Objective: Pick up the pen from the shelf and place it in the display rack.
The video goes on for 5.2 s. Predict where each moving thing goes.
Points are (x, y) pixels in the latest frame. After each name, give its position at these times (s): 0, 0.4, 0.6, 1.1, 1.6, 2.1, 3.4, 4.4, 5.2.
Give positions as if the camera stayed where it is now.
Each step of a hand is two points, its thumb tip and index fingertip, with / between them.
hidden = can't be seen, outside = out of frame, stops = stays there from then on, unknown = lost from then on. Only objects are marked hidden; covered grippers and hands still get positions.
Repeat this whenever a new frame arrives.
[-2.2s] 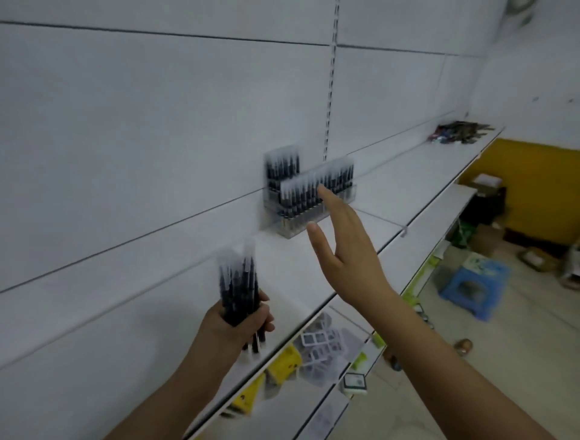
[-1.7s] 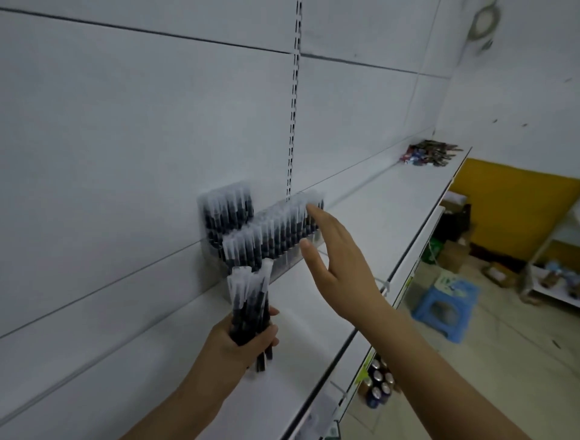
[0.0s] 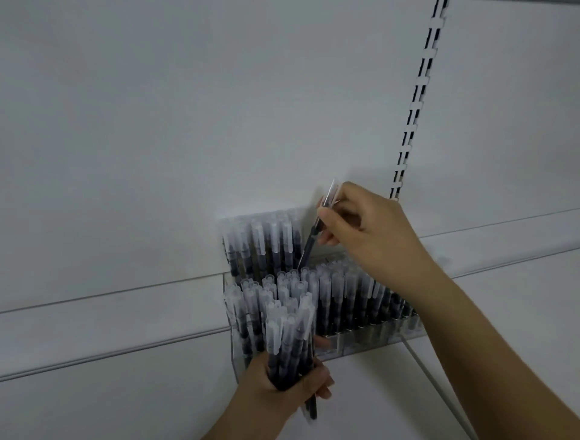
black pen with clear cap: (317, 225) (312, 226) (315, 227) (302, 243) (304, 248) (304, 248) hidden hidden hidden
black pen with clear cap: hidden hidden hidden hidden hidden (342, 330) (306, 245) (306, 245) hidden
black pen with clear cap: hidden hidden hidden hidden hidden hidden hidden (356, 313) (312, 242)
right hand: (320, 209)/(327, 219) (314, 211)/(324, 221) (316, 210)/(326, 222) (296, 236)/(314, 246) (312, 250)/(318, 250) (341, 310)/(351, 326) (324, 221)/(335, 244) (385, 280)/(381, 260) (309, 221)/(312, 221)

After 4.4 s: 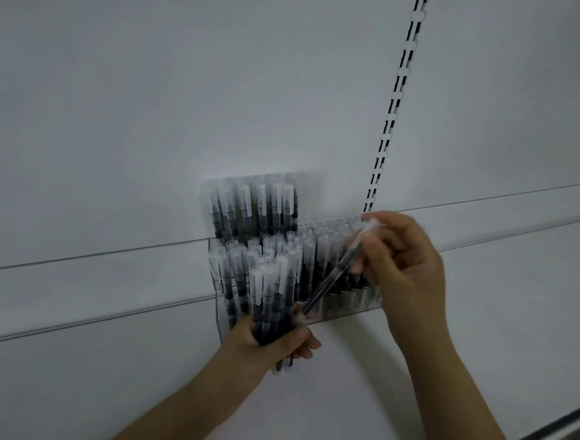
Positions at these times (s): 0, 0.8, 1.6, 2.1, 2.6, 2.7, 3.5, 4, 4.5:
black pen with clear cap: (339, 269) (299, 205) (298, 202) (298, 202) (298, 202) (298, 202) hidden hidden hidden
black pen with clear cap: hidden hidden (293, 295) (368, 223) (314, 193) (316, 190) (302, 206) stops
black pen with clear cap: hidden hidden hidden hidden hidden hidden hidden (292, 299) (358, 170)
left hand: (302, 326)/(312, 321) (301, 327)/(308, 318) (306, 330)/(307, 340) (302, 326)/(312, 326) (303, 326)/(312, 325) (302, 327)/(311, 324) (303, 325)/(310, 325) (310, 326)/(311, 327) (306, 327)/(315, 328)
right hand: (367, 237)/(365, 221) (295, 185)/(299, 186) (283, 288)/(307, 294) (380, 210)/(370, 208) (316, 173)/(327, 184) (315, 176)/(327, 187) (292, 264)/(307, 270) (291, 281)/(300, 283) (392, 139)/(388, 140)

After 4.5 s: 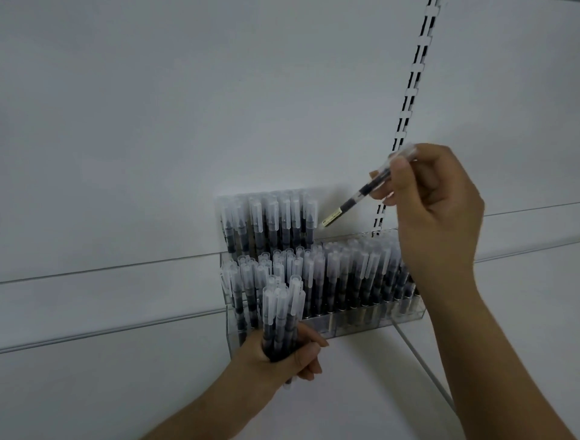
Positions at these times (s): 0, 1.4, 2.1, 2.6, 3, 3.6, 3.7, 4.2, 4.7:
black pen with clear cap: (367, 189) (320, 218) (320, 218) hidden hidden hidden hidden hidden hidden
black pen with clear cap: hidden (290, 316) (382, 179) (330, 216) (323, 222) (324, 217) (324, 217) (324, 217) hidden
black pen with clear cap: hidden hidden hidden hidden hidden (318, 298) (354, 248) (341, 201) (326, 223)
left hand: (315, 344)/(324, 345) (315, 344)/(315, 354) (315, 343)/(318, 345) (313, 343)/(317, 342) (312, 344)/(317, 346) (317, 344)/(322, 350) (314, 342)/(318, 343) stops
right hand: (401, 158)/(396, 159) (292, 317)/(297, 310) (407, 152)/(392, 162) (328, 198)/(332, 213) (317, 212)/(333, 233) (323, 271)/(323, 277) (375, 213)/(367, 217) (350, 171)/(345, 181) (323, 207)/(329, 221)

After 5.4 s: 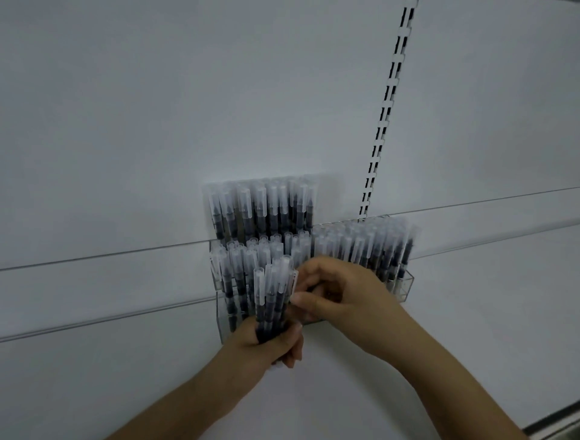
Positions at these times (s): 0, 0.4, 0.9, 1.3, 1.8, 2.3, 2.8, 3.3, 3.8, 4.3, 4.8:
bunch of black pens with clear caps: (273, 310) (275, 318) (273, 309) (264, 306) (266, 301) (266, 299) (266, 300) (263, 305) (262, 304) (263, 303) (273, 313)
black pen with clear cap: (289, 304) (293, 309) (301, 288) (305, 291) (342, 167) (319, 200) (314, 206) (314, 206) hidden hidden hidden
black pen with clear cap: hidden hidden hidden hidden hidden hidden hidden (313, 263) (334, 192) (322, 212) (320, 204)
left hand: (304, 322)/(301, 350) (303, 332)/(308, 348) (306, 321)/(322, 330) (298, 317)/(313, 312) (296, 313)/(310, 333) (296, 312)/(306, 338) (295, 314)/(306, 338) (298, 317)/(310, 339) (298, 317)/(311, 339) (300, 317)/(311, 338) (306, 328)/(313, 343)
right hand: (291, 296)/(291, 288) (290, 309)/(300, 300) (293, 292)/(307, 277) (296, 284)/(318, 278) (353, 145)/(348, 156) (319, 182)/(325, 196) (321, 195)/(329, 206) (315, 256)/(316, 265) (329, 192)/(336, 197) (316, 216)/(325, 225) (282, 293)/(286, 286)

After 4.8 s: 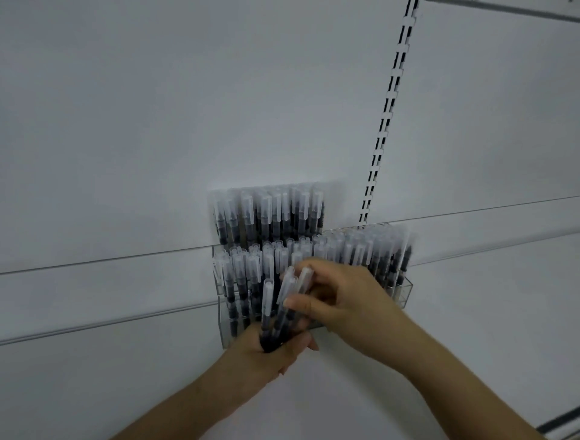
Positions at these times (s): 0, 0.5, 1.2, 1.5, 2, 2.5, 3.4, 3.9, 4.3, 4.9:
black pen with clear cap: (295, 301) (365, 184) (325, 214) (326, 212) (325, 213) (322, 212) (322, 212) hidden hidden hidden
black pen with clear cap: hidden hidden hidden hidden hidden (288, 302) (339, 194) (332, 211) (324, 208) (324, 208)
black pen with clear cap: hidden hidden hidden hidden hidden hidden hidden hidden (280, 289) (361, 189)
left hand: (307, 332)/(314, 348) (299, 321)/(311, 345) (300, 321)/(311, 345) (299, 320)/(312, 345) (298, 321)/(311, 346) (302, 324)/(308, 349) (293, 312)/(309, 350) stops
right hand: (284, 298)/(287, 291) (391, 160)/(379, 165) (317, 205)/(329, 217) (314, 201)/(330, 215) (317, 199)/(332, 222) (304, 277)/(314, 290) (342, 173)/(344, 183) (332, 203)/(341, 220) (288, 256)/(292, 262) (372, 165)/(365, 173)

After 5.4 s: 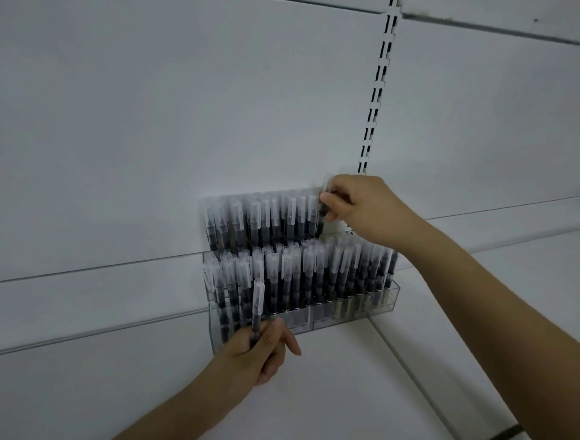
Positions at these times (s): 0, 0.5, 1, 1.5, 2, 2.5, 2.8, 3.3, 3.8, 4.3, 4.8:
black pen with clear cap: hidden hidden (344, 217) (331, 202) (327, 220) (292, 221) hidden hidden hidden hidden hidden
left hand: (283, 321)/(298, 355) (284, 316)/(298, 352) (308, 353)/(319, 349) (318, 399)/(334, 362) (319, 397)/(335, 365) (210, 407)/(230, 378) outside unknown
right hand: (322, 194)/(327, 206) (314, 216)/(320, 229) (358, 188)/(349, 197) (339, 176)/(338, 182) (325, 216)/(336, 227) (34, 221)/(43, 191) outside unknown

